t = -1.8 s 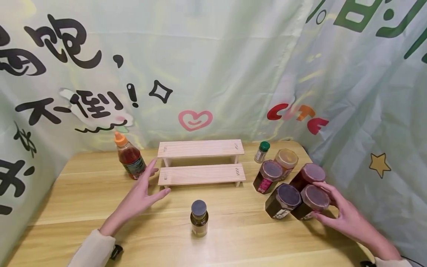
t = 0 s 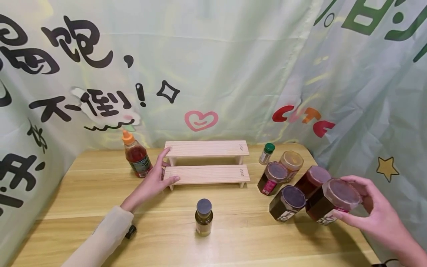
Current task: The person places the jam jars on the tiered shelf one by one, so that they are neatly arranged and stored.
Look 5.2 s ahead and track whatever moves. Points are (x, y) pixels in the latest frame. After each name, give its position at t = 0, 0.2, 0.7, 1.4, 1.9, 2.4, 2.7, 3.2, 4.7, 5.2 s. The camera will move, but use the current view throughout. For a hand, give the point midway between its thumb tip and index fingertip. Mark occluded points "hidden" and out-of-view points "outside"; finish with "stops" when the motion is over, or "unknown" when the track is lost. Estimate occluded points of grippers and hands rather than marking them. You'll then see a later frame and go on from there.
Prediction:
dark jam jar with mauve lid and white label: (333, 202) (336, 195) (314, 175) (265, 155) (234, 139) (210, 136) (201, 136) (194, 136) stops
right hand: (344, 197) (347, 190) (324, 170) (270, 148) (238, 133) (212, 129) (203, 130) (196, 129) (234, 128) (258, 139)

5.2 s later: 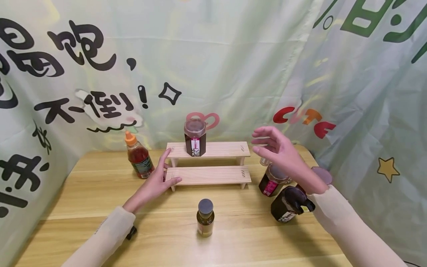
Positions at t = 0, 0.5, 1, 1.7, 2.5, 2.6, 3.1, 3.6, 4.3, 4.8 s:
dark purple jam jar with white label: (288, 205) (288, 205) (288, 205) (291, 205) (289, 207) (288, 206) (281, 196) (268, 179) (251, 158) (241, 147)
right hand: (258, 140) (285, 160) (300, 182) (293, 200) (293, 201) (293, 199) (288, 189) (277, 172) (260, 151) (247, 140)

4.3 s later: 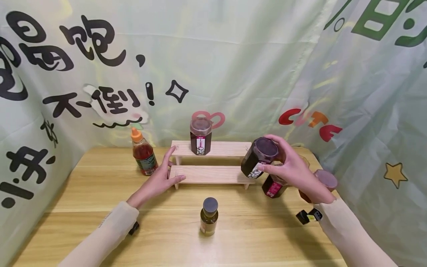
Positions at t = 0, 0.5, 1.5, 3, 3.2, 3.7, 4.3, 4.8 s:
dark purple jam jar with white label: (259, 158) (248, 146) (236, 137) stops
right hand: (265, 152) (252, 140) (240, 130) (280, 150) (286, 158) (287, 173) (285, 177) (283, 178)

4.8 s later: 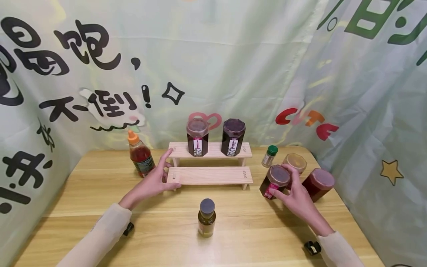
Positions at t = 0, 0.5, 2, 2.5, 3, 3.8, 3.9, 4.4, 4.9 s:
dark jam jar with bright pink label: (275, 182) (275, 184) (223, 170) (204, 170) (196, 168) (188, 166) (187, 165) (184, 165) (183, 165)
right hand: (281, 178) (282, 181) (229, 167) (209, 167) (202, 166) (196, 164) (196, 164) (193, 165) (198, 164)

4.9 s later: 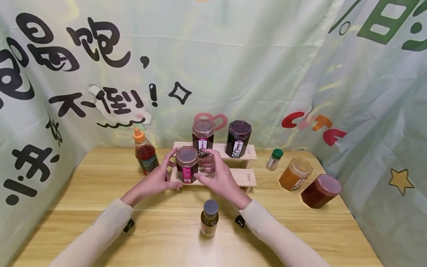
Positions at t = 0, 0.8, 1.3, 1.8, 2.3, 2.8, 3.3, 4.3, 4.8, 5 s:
right hand: (202, 164) (231, 167) (264, 164) (300, 163) (326, 173) (336, 182) (331, 188) (331, 188) (327, 186) (325, 184)

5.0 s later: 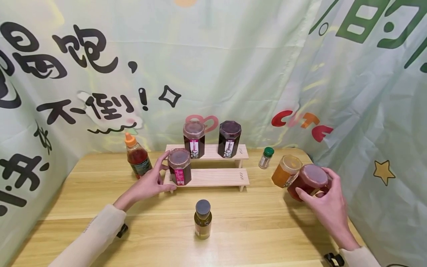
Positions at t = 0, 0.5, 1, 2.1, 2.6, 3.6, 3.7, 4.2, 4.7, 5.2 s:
red jam jar: (308, 182) (296, 178) (276, 175) (230, 174) (217, 173) (210, 169) stops
right hand: (315, 180) (302, 175) (281, 172) (234, 171) (221, 171) (217, 166) stops

